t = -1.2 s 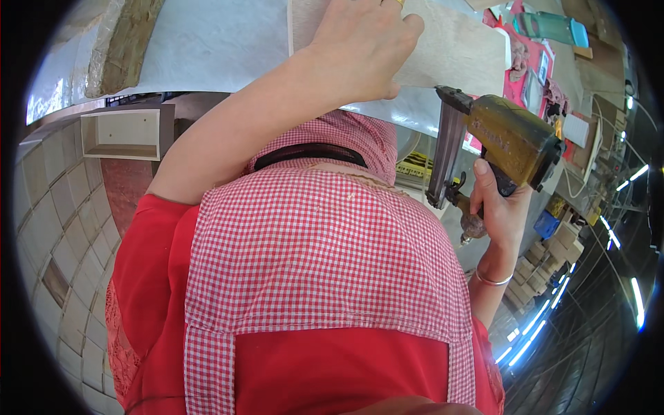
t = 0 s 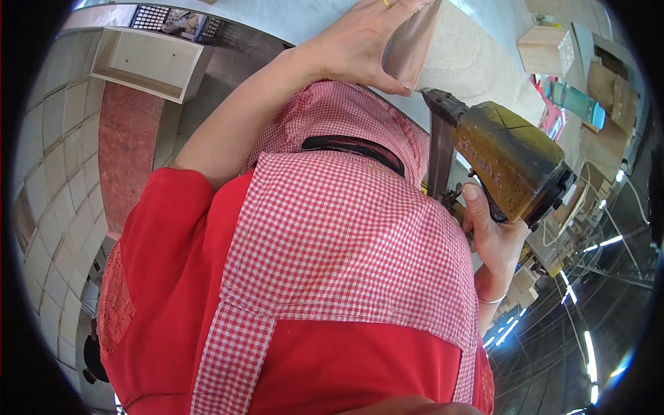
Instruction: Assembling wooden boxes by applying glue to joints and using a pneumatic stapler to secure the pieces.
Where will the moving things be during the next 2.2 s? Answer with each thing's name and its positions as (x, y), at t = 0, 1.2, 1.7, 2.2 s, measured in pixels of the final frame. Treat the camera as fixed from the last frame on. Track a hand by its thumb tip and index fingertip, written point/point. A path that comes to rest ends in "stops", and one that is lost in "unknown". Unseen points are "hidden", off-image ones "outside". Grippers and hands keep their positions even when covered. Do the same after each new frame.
light wooden box: hidden (446, 48) (460, 64) (399, 15)
yellow pneumatic stapler: (503, 161) (525, 98) (575, 148) (524, 176)
right hand: (467, 185)/(481, 165) (502, 132)/(510, 113) (554, 165)/(552, 167) (510, 186)/(525, 186)

